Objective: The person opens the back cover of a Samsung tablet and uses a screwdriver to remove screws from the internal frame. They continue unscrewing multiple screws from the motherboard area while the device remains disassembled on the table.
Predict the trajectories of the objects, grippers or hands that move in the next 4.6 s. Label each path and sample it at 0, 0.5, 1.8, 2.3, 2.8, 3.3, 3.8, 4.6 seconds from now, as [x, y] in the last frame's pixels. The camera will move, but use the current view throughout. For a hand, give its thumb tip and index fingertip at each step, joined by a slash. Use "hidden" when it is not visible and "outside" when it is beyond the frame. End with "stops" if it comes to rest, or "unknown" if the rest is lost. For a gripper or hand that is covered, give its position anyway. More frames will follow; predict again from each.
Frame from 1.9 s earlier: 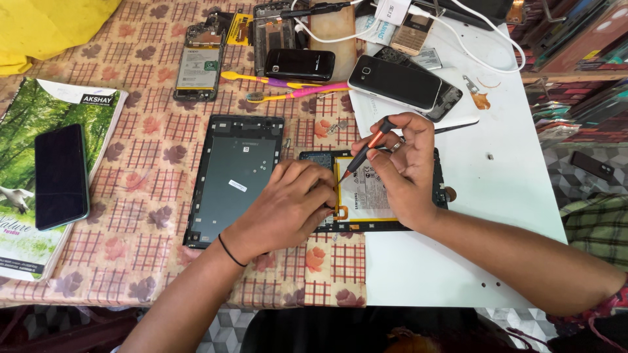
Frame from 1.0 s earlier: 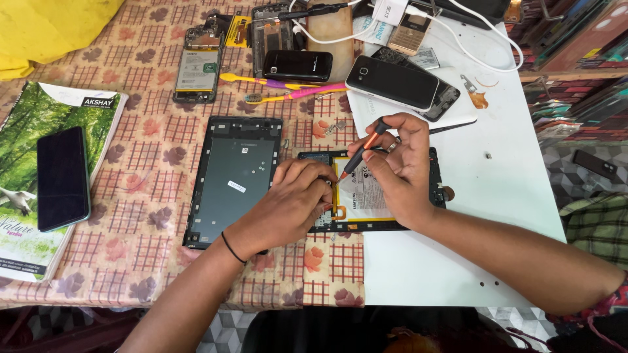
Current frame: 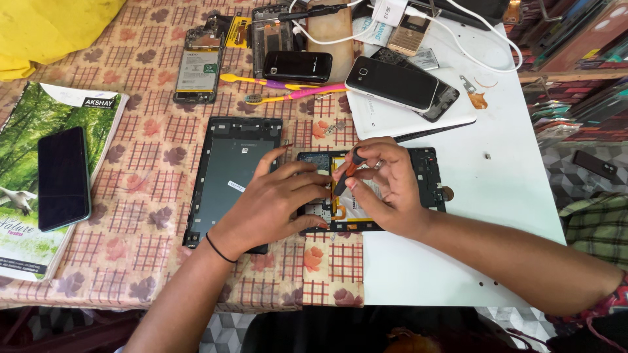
black and orange precision screwdriver: [347, 174] [346, 174] [342, 174] [361, 157] [359, 157] [359, 156] [356, 157] [360, 151]
left hand: [324, 228]/[328, 198] [323, 227]/[327, 199] [319, 211]/[323, 200] [322, 215]/[324, 209] [320, 215]/[324, 204] [317, 206]/[321, 198] [253, 168]/[251, 169] [307, 231]/[316, 173]
right hand: [353, 183]/[362, 155] [350, 186]/[359, 158] [348, 189]/[350, 157] [366, 167]/[385, 132] [365, 168]/[382, 129] [364, 167]/[380, 129] [361, 168]/[376, 130] [359, 160]/[389, 118]

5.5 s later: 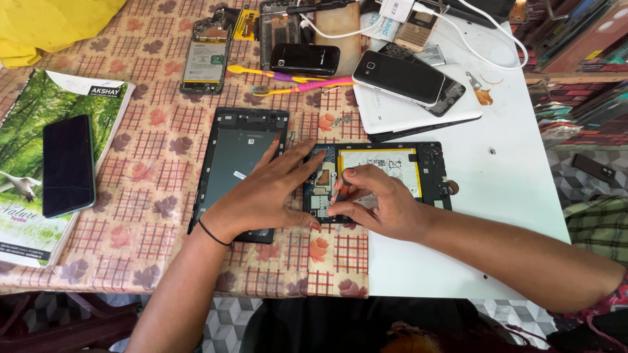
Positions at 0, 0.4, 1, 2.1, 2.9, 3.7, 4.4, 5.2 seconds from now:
black and orange precision screwdriver: [339, 189] [338, 190] [339, 190] [337, 192] [328, 207] [332, 196] [333, 195] [339, 193]
right hand: [337, 214]/[344, 174] [333, 214]/[342, 172] [337, 206]/[336, 176] [339, 205]/[336, 178] [329, 220]/[326, 204] [329, 212]/[331, 183] [336, 206]/[331, 187] [346, 198]/[344, 180]

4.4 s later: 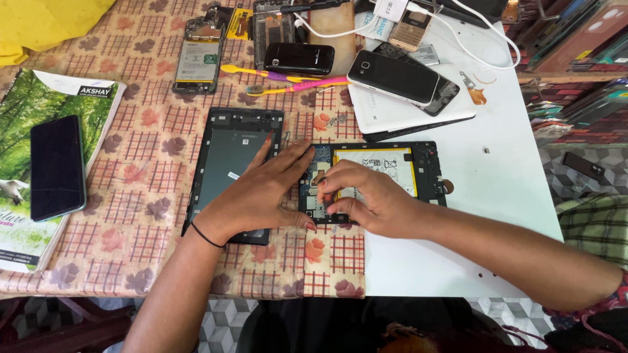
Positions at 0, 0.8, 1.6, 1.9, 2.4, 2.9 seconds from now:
right hand: [332, 207]/[326, 188] [342, 199]/[339, 180] [330, 211]/[329, 177] [339, 204]/[334, 179] [328, 207]/[322, 168] [324, 211]/[329, 170]

